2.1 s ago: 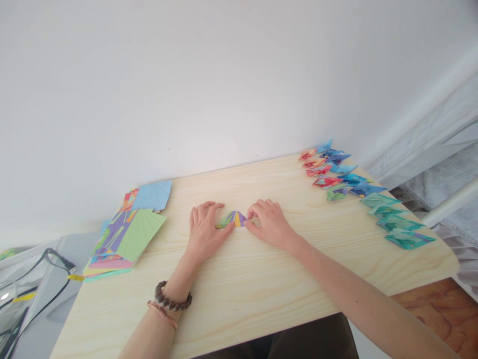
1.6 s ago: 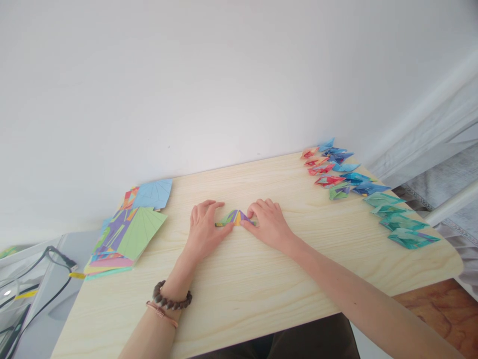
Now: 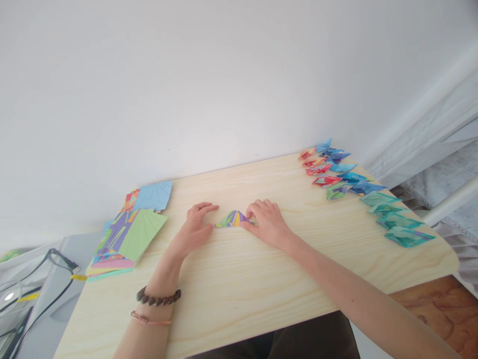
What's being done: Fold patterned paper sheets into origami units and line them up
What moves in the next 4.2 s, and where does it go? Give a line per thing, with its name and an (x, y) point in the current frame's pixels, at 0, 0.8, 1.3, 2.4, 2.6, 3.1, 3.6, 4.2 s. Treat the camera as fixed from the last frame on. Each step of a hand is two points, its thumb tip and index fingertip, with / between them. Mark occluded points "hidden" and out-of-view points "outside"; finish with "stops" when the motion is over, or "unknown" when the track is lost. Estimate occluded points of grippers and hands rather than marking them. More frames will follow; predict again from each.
purple, green and yellow folded origami paper: (235, 219) (230, 222) (229, 219) (225, 223) stops
left hand: (212, 224)/(220, 208) (229, 224)/(228, 223) (228, 222)/(231, 219) (232, 227)/(233, 219) (233, 227)/(232, 222) (230, 224)/(229, 222) (232, 227)/(235, 224) (233, 229)/(235, 226)
right hand: (244, 223)/(250, 219) (243, 222)/(236, 221) (244, 219)/(242, 220) (244, 219)/(242, 218) (244, 219)/(241, 216) (242, 222)/(241, 220) (242, 225)/(240, 219) (241, 225)/(239, 224)

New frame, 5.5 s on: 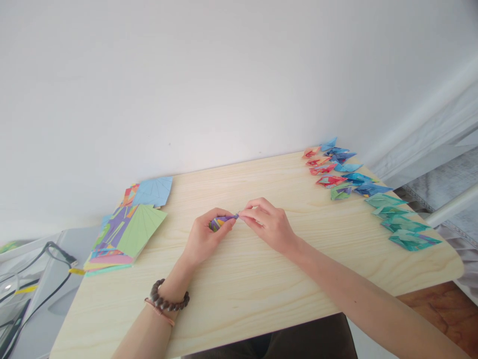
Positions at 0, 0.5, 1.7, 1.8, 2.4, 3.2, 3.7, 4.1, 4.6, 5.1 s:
purple, green and yellow folded origami paper: (223, 220) (225, 223) (224, 221) (224, 221) (223, 224) (215, 246) (218, 240) (223, 219) (238, 213) (241, 215)
left hand: (233, 221)/(233, 219) (234, 224)/(238, 221) (234, 223)/(235, 220) (235, 222)/(235, 218) (235, 221)/(233, 226) (232, 234)/(230, 245) (232, 226)/(232, 233) (236, 224)/(230, 214) (231, 222)/(223, 211) (222, 218)/(220, 215)
right hand: (246, 219)/(240, 217) (245, 220)/(243, 220) (242, 219)/(241, 215) (242, 219)/(242, 216) (242, 225)/(240, 222) (244, 237)/(235, 240) (240, 239)/(235, 223) (245, 217)/(244, 218) (246, 220)/(243, 219) (246, 224)/(237, 215)

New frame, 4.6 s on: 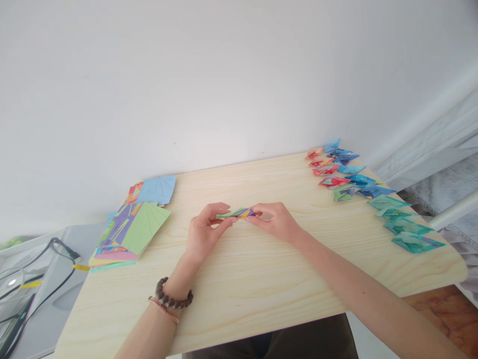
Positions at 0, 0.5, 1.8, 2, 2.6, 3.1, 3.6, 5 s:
left hand: (234, 221)/(226, 210) (226, 217)/(224, 214) (224, 217)/(227, 214) (223, 218)/(229, 216) (228, 216)/(223, 207) stops

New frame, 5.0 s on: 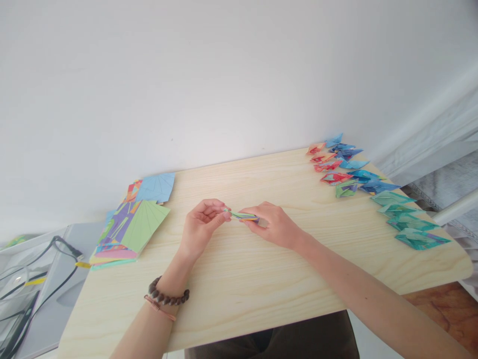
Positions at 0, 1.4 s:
right hand: (248, 223)/(239, 216) (247, 223)/(241, 204)

